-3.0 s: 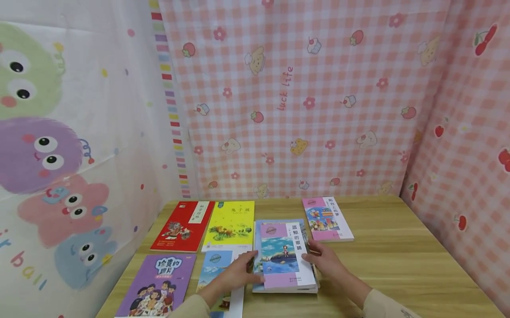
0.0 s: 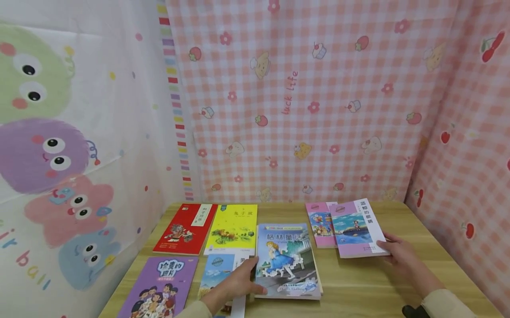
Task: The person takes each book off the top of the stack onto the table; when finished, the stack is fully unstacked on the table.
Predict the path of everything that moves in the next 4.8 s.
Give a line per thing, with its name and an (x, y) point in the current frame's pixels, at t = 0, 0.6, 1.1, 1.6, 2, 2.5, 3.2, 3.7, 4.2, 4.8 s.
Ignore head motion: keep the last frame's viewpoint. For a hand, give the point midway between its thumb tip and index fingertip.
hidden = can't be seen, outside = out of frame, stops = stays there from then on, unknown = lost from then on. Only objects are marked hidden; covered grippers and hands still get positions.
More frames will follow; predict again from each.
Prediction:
lilac book with sea cover: (358, 229) (366, 226) (372, 224) stops
blue fairy tale book with girl: (287, 260) (287, 260) (287, 260) (287, 260) (287, 260) (287, 260) (297, 261) (297, 260) (309, 262) (327, 266)

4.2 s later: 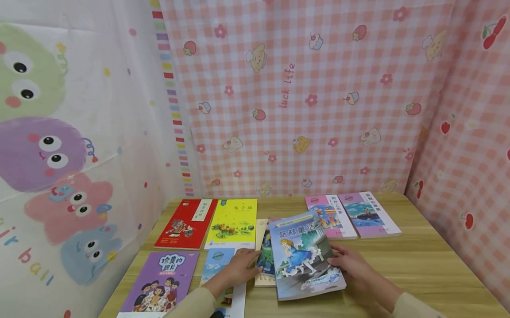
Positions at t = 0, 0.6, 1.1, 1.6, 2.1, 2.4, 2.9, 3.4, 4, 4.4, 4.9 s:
blue fairy tale book with girl: (305, 254) (324, 257) (350, 264) (365, 281) stops
right hand: (322, 248) (342, 251) (369, 258) (385, 277) (362, 254) (325, 244) (307, 245) (305, 246) (305, 246) (306, 243) (304, 240)

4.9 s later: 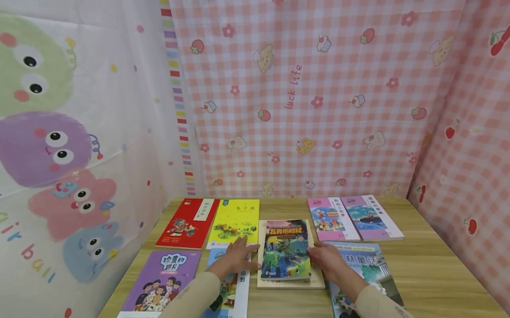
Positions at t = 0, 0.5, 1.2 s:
dark green adventure comic book: (286, 251) (287, 254) (307, 259)
right hand: (307, 242) (305, 245) (322, 245)

